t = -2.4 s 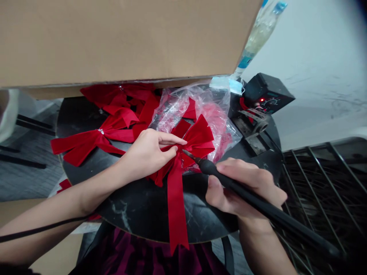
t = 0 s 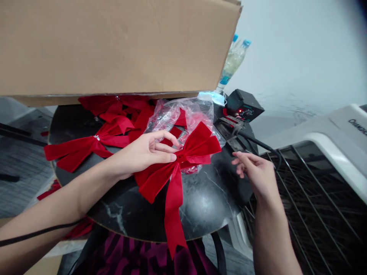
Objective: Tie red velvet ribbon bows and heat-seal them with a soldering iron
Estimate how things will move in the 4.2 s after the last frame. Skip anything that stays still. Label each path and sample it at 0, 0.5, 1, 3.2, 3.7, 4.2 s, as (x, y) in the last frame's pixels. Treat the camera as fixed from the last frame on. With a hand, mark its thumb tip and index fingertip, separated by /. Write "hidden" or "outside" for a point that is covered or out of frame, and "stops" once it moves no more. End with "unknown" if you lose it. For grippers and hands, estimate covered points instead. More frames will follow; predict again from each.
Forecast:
red velvet bow: (178, 157) (182, 161) (237, 149) (91, 174) (107, 177) (107, 168)
left hand: (178, 157)/(178, 147) (172, 138)/(180, 142) (144, 107)/(150, 117) (85, 178)/(97, 171) (101, 184)/(119, 170) (101, 175)/(114, 155)
right hand: (237, 153)/(234, 154) (190, 167)/(182, 158) (244, 155)/(209, 137) unknown

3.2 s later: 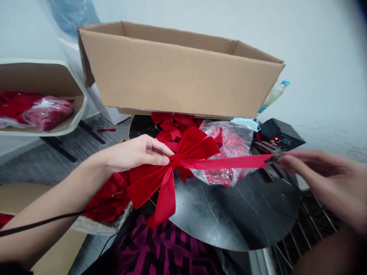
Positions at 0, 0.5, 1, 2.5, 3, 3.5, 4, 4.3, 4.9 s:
red velvet bow: (174, 161) (183, 165) (181, 160) (91, 135) hidden hidden hidden hidden hidden
red velvet bow: (162, 140) (162, 140) (162, 140) (162, 140) (162, 140) (134, 140) (188, 173) (201, 167) (201, 167)
short red velvet ribbon strip: (209, 151) (209, 151) (209, 151) (209, 151) (209, 151) (209, 151) (207, 151) (227, 144) (225, 140)
left hand: (171, 163)/(176, 160) (182, 169)/(188, 163) (180, 163)/(184, 153) (82, 137)/(88, 131) (113, 148)/(112, 147) (130, 153)/(137, 130) (196, 187)/(199, 170) (213, 146)/(211, 135) (216, 141)/(216, 138)

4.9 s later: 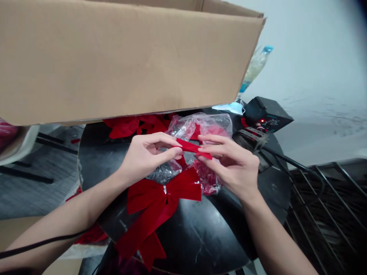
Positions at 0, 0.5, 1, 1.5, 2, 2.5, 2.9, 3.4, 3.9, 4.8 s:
red velvet bow: (165, 192) (165, 192) (165, 192) (165, 192) (167, 203) (170, 231) (185, 214) (183, 203) (185, 197) (194, 194)
short red velvet ribbon strip: (193, 148) (189, 153) (188, 158) (187, 163) (187, 224) (202, 235) (229, 205) (188, 193) (188, 188) (193, 185)
left hand: (181, 151)/(182, 147) (183, 157)/(184, 150) (186, 163)/(187, 153) (183, 163)/(185, 163) (174, 203)/(168, 196) (173, 239)/(181, 241) (188, 198)/(192, 214) (191, 198)/(185, 188) (189, 183)/(175, 187) (190, 182)/(187, 180)
right hand: (202, 158)/(200, 151) (189, 169)/(191, 145) (192, 162)/(191, 153) (192, 166)/(189, 164) (182, 225)/(179, 226) (210, 246)/(209, 242) (243, 215)/(237, 212) (187, 198)/(187, 202) (195, 197)/(194, 196) (200, 194)/(202, 199)

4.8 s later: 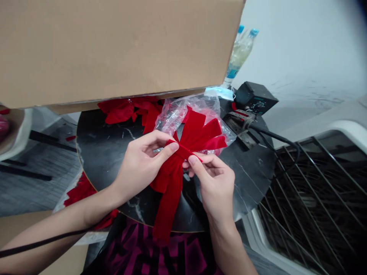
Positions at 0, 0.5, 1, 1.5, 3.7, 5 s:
red velvet bow: (182, 151) (183, 152) (185, 158) (187, 155) (172, 166) (171, 173)
short red velvet ribbon strip: (183, 150) (183, 150) (190, 160) (189, 155) (179, 176) (173, 172)
left hand: (180, 146)/(178, 146) (182, 149)/(177, 146) (186, 162)/(176, 151) (183, 165)/(179, 151) (177, 162)/(168, 167) (179, 175)/(172, 152)
right hand: (190, 156)/(192, 162) (191, 157)/(193, 164) (193, 163)/(199, 168) (192, 158)/(197, 159) (242, 160)/(235, 148) (179, 175)/(175, 174)

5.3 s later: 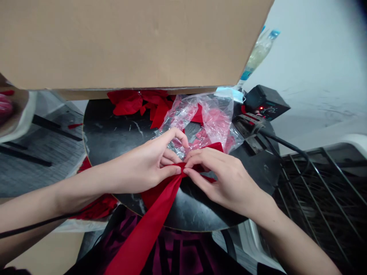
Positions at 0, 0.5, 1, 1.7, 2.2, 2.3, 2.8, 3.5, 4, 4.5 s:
red velvet bow: (182, 169) (188, 172) (189, 164) (184, 151) (185, 147) (185, 145) (180, 136) (186, 137) (195, 148) (198, 153)
short red velvet ribbon strip: (182, 168) (188, 171) (189, 164) (190, 152) (185, 156) (185, 156) (183, 141) (188, 142) (195, 148) (199, 154)
left hand: (191, 168)/(189, 150) (192, 175)/(189, 146) (193, 171)/(190, 148) (187, 155)/(182, 130) (188, 144)/(181, 116) (187, 145)/(180, 115) (184, 133)/(176, 109) (189, 134)/(180, 101) (193, 153)/(191, 142) (201, 152)/(202, 150)
right hand: (190, 170)/(187, 170) (194, 171)/(185, 165) (200, 165)/(191, 162) (203, 163)/(199, 159) (192, 159)/(185, 162) (190, 159)/(185, 165) (218, 189)/(212, 183) (197, 165)/(193, 160) (198, 148)/(199, 158) (231, 151)/(226, 163)

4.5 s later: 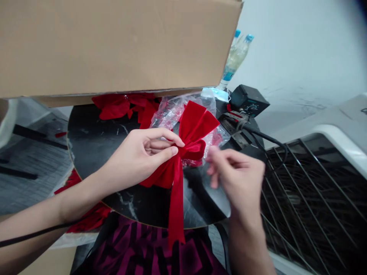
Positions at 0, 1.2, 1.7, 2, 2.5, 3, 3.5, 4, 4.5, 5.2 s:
black soldering iron: (250, 129) (243, 162) (230, 159) (228, 160) (227, 159) (222, 158) (219, 160) (243, 138) (254, 128) (246, 125)
left hand: (183, 150)/(184, 148) (188, 151)/(192, 149) (185, 152)/(191, 149) (185, 152)/(190, 149) (184, 152)/(191, 147) (184, 151)/(191, 147) (184, 151)/(190, 147) (182, 150)/(188, 146) (182, 150)/(188, 145) (188, 148)/(184, 139)
right hand: (212, 147)/(210, 158) (232, 162)/(230, 159) (217, 162)/(220, 159) (214, 162)/(216, 159) (217, 162)/(217, 162) (215, 164)/(214, 161) (207, 164)/(209, 162) unknown

